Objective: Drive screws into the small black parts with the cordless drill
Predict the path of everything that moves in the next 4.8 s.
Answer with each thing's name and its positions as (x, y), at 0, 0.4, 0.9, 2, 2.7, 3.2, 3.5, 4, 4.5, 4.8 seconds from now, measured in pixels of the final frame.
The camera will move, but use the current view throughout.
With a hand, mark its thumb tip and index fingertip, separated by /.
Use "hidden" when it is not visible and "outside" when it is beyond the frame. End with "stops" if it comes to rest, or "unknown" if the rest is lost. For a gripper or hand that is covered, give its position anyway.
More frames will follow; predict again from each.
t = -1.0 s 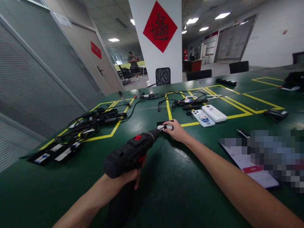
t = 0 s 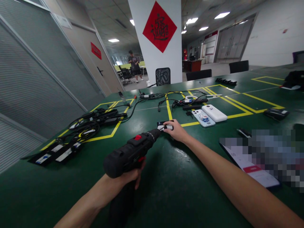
left hand: (143, 168)/(145, 164) (143, 169)/(146, 163) (143, 168)/(145, 165) (142, 168)/(146, 161) (142, 168)/(144, 157) (141, 168)/(145, 157) (141, 168)/(145, 162) stops

